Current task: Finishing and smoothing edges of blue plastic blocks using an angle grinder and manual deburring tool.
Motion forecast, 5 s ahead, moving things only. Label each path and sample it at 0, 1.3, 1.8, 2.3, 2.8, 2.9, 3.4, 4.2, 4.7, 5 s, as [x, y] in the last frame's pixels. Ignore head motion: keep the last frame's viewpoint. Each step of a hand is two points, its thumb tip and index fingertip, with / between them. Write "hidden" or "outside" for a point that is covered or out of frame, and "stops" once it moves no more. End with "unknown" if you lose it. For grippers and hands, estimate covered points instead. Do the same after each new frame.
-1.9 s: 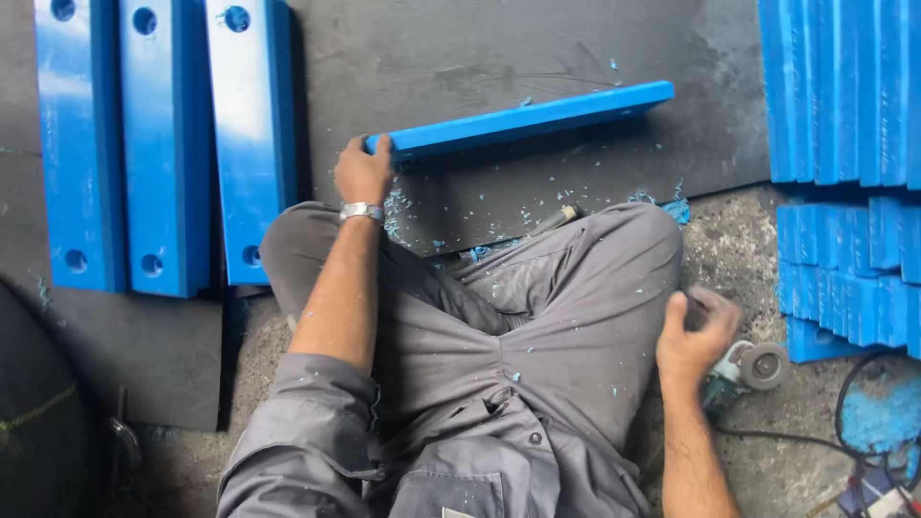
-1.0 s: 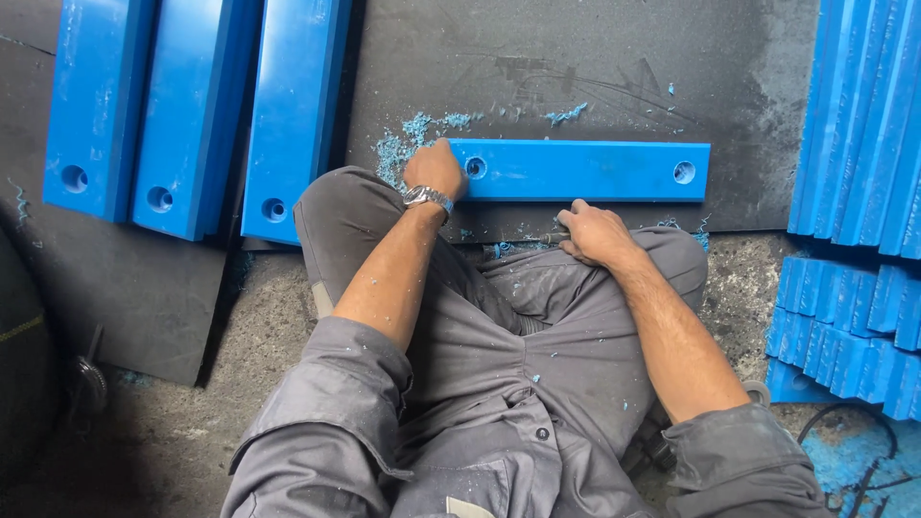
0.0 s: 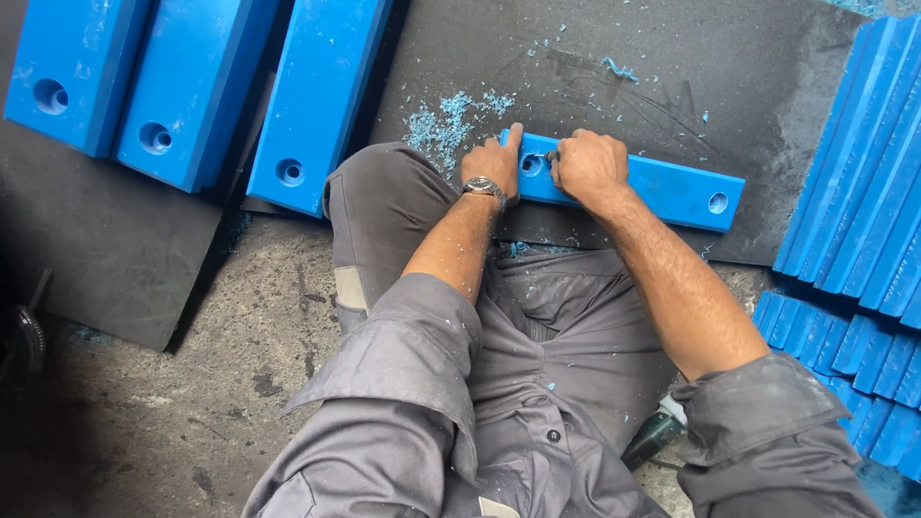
blue plastic block with two holes: [630, 184] [603, 177] [578, 157] [578, 161] [577, 162] [578, 161] [580, 166] [628, 147] [253, 37] [232, 29]
hand deburring tool: [554, 157] [649, 199] [696, 189] [688, 191] [670, 179] [667, 177] [713, 255] [720, 262] [707, 268] [705, 271]
left hand: [505, 179]/[516, 121] [504, 159]/[513, 125] [535, 190]/[571, 122] [538, 190]/[572, 125] [540, 193]/[569, 128] [541, 190]/[572, 125] [533, 196]/[572, 126] [609, 207]/[602, 135] [281, 131]/[231, 42] [258, 129]/[210, 63]
right hand: [554, 163]/[566, 160] [641, 204]/[650, 194] [697, 198]/[702, 188] [691, 192]/[696, 191] [677, 185]/[682, 173] [679, 177]/[699, 169] [712, 254]/[722, 248] [701, 267]/[719, 267] [692, 277]/[710, 278] [692, 282]/[709, 281]

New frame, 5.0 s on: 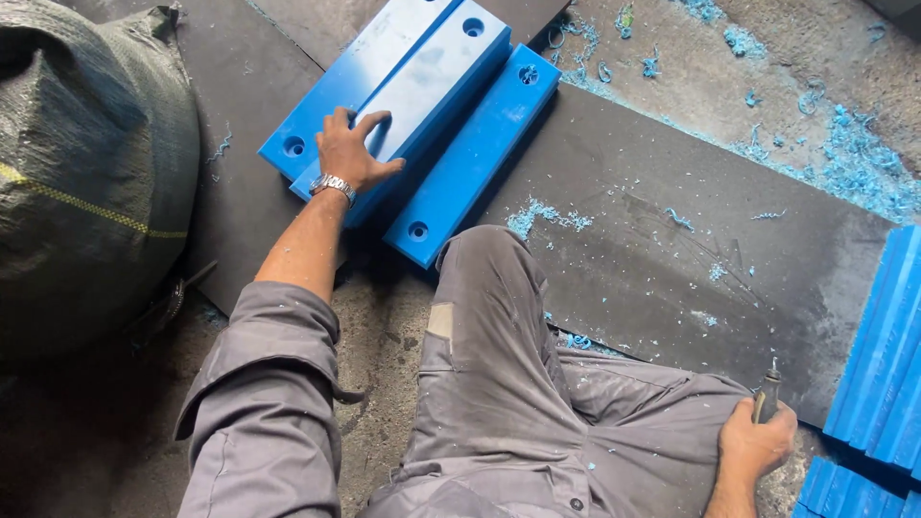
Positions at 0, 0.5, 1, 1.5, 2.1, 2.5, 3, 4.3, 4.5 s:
blue plastic block with two holes: [407, 104] [458, 109] stops
hand deburring tool: [766, 397] [763, 399] [736, 396] [710, 394] [634, 321] [584, 273] stops
left hand: [398, 168]/[386, 120] [575, 222]/[577, 203] [715, 429]/[722, 413] [754, 434]/[750, 410] [611, 313]/[637, 291] [770, 447]/[790, 432] [721, 405]/[714, 392] outside outside
right hand: [750, 404]/[770, 409] [762, 388]/[769, 401] [641, 444]/[637, 439] [788, 442]/[808, 435] [740, 469]/[762, 463] outside outside outside outside

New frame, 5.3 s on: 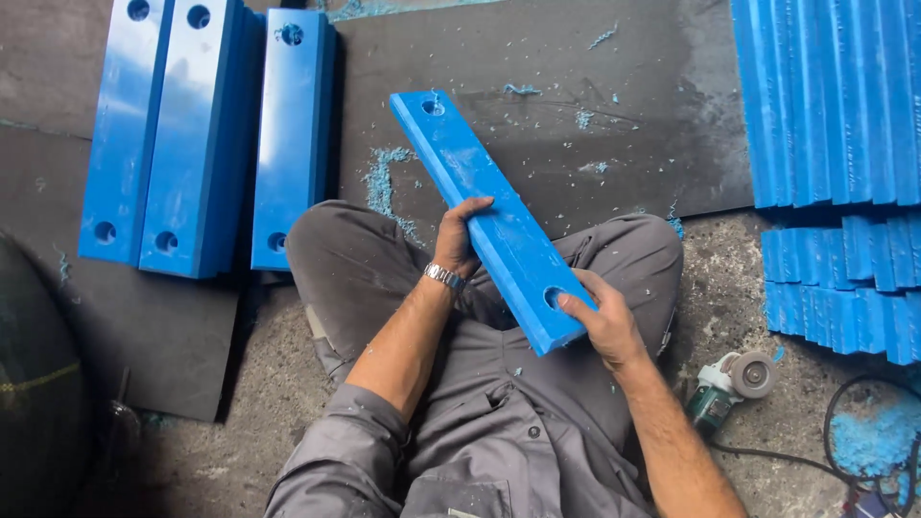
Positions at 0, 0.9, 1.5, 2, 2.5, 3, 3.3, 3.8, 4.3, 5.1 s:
blue plastic block with two holes: [489, 219] [539, 151] [556, 146] [550, 149] [521, 144] [504, 138] [507, 139] [504, 137] [509, 136] [513, 135]
angle grinder: [722, 393] [722, 393] [706, 371] [718, 364] [739, 325] [631, 295] [632, 297] [581, 290] [582, 292] [665, 295]
left hand: [488, 201]/[498, 191] [533, 223]/[513, 163] [541, 201]/[535, 174] [537, 208]/[532, 174] [532, 196]/[521, 156] [531, 195]/[516, 153] [533, 198]/[517, 158] [534, 192]/[519, 154] stops
right hand: [560, 302]/[558, 278] [615, 222]/[590, 198] [666, 386]/[710, 406] [682, 377]/[710, 381] [736, 381]/[695, 310] [599, 340]/[600, 313] [599, 339]/[600, 309] [550, 347]/[561, 316] [551, 350]/[558, 321] [638, 337]/[621, 309]

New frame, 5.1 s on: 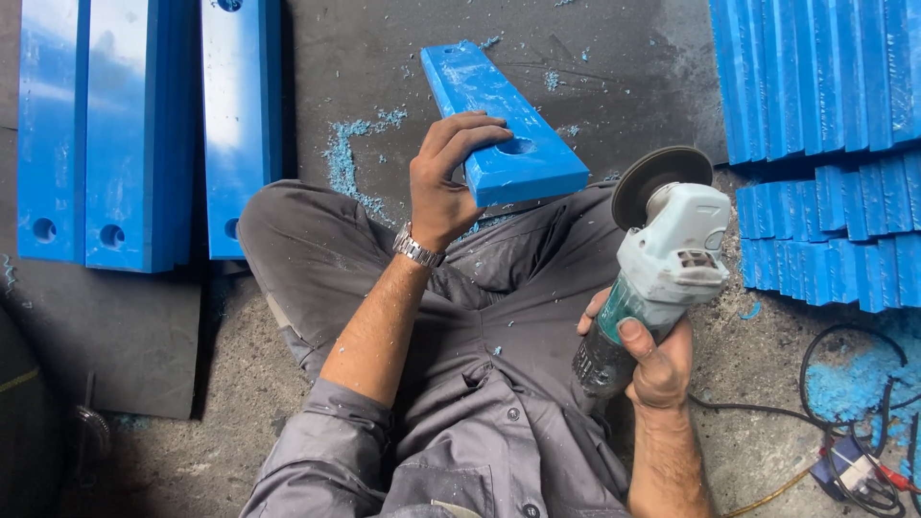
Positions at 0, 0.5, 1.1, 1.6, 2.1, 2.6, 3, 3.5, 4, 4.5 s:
blue plastic block with two holes: [492, 114] [490, 116] [491, 116] [483, 114] [488, 117] [493, 121] [494, 119] [536, 97] [540, 82] [471, 89]
angle grinder: [652, 281] [629, 275] [618, 274] [595, 275] [617, 277] [617, 302] [569, 316] [726, 296] [744, 250] [689, 148]
left hand: [519, 175]/[506, 132] [518, 172]/[504, 130] [518, 172]/[504, 130] [516, 166]/[505, 127] [526, 177]/[510, 133] [530, 187]/[517, 147] [533, 190]/[516, 150] [530, 117]/[535, 76] [556, 78]/[564, 60] [468, 108]/[466, 75]
right hand: [625, 324]/[606, 295] [594, 326]/[586, 296] [584, 327]/[579, 293] [554, 332]/[556, 303] [581, 333]/[572, 307] [591, 358]/[574, 332] [566, 378]/[558, 340] [730, 320]/[693, 295] [734, 269]/[713, 255] [670, 162]/[685, 150]

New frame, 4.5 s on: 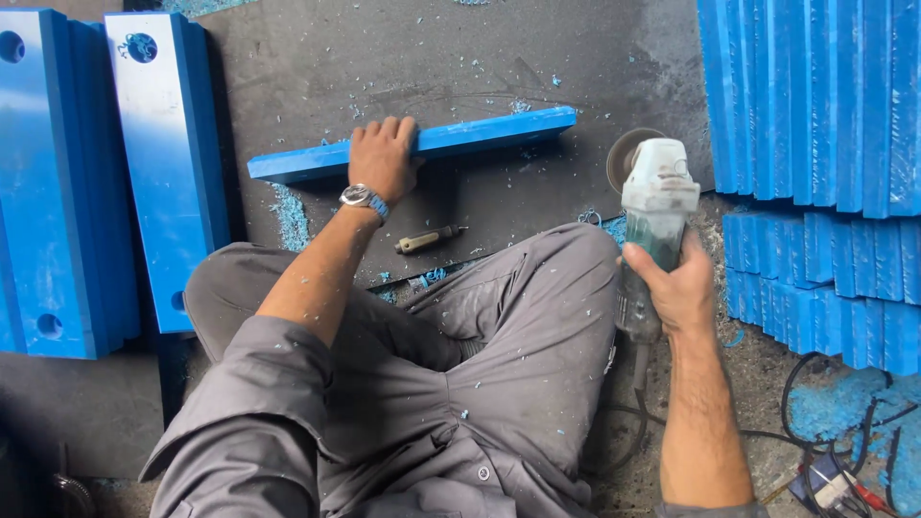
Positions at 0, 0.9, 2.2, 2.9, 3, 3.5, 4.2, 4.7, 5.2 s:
blue plastic block with two holes: [417, 142] [405, 142] [479, 143] [466, 135] [466, 137] [478, 136] [470, 142] stops
angle grinder: [652, 227] [518, 170] [586, 182] [554, 170] [554, 171] [391, 205] [392, 211] [357, 222] [379, 229]
left hand: [416, 162]/[410, 129] [380, 167]/[367, 135] [363, 183]/[360, 155] [356, 179]/[336, 154] [360, 178]/[339, 153] [358, 190]/[344, 153] stops
right hand: [631, 247]/[648, 223] [497, 195]/[530, 155] [561, 194]/[582, 174] [523, 182]/[550, 168] [526, 182]/[552, 170] [370, 237]/[403, 189] [369, 240]/[405, 197] [337, 255]/[368, 206] [360, 256]/[387, 228]

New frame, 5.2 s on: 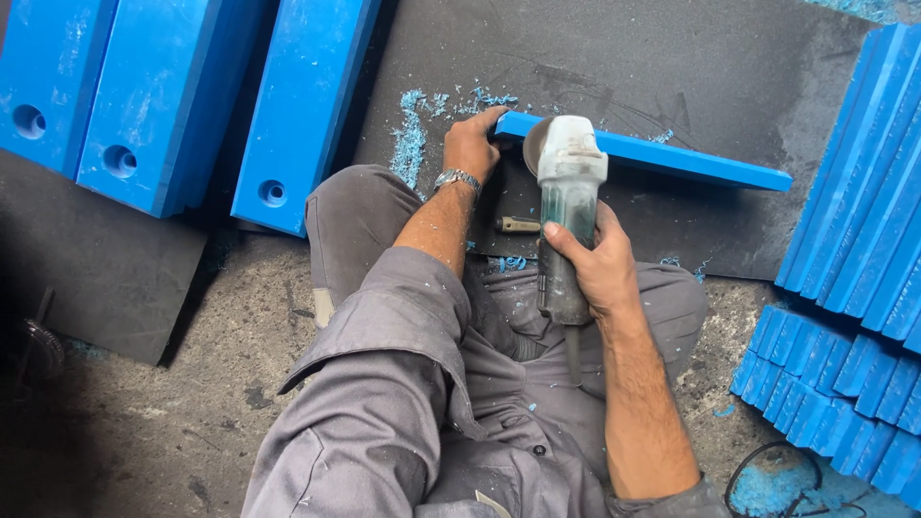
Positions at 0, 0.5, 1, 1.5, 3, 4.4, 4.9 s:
blue plastic block with two holes: [639, 152] [639, 157] [645, 160] [639, 160] [770, 303] [737, 284] [732, 282]
angle grinder: [568, 209] [576, 198] [732, 234] [752, 242] [800, 464] [762, 439] [755, 441]
left hand: [494, 144]/[505, 105] [490, 143]/[500, 105] [508, 145]/[513, 111] [511, 146]/[513, 115] [725, 324]/[785, 317] [698, 315]/[768, 312] [701, 316]/[766, 310]
right hand: [549, 228]/[562, 207] [562, 208]/[572, 190] [721, 230]/[722, 224] [742, 242]/[741, 233] [744, 481]/[779, 446] [703, 466]/[764, 429] [688, 466]/[745, 427]

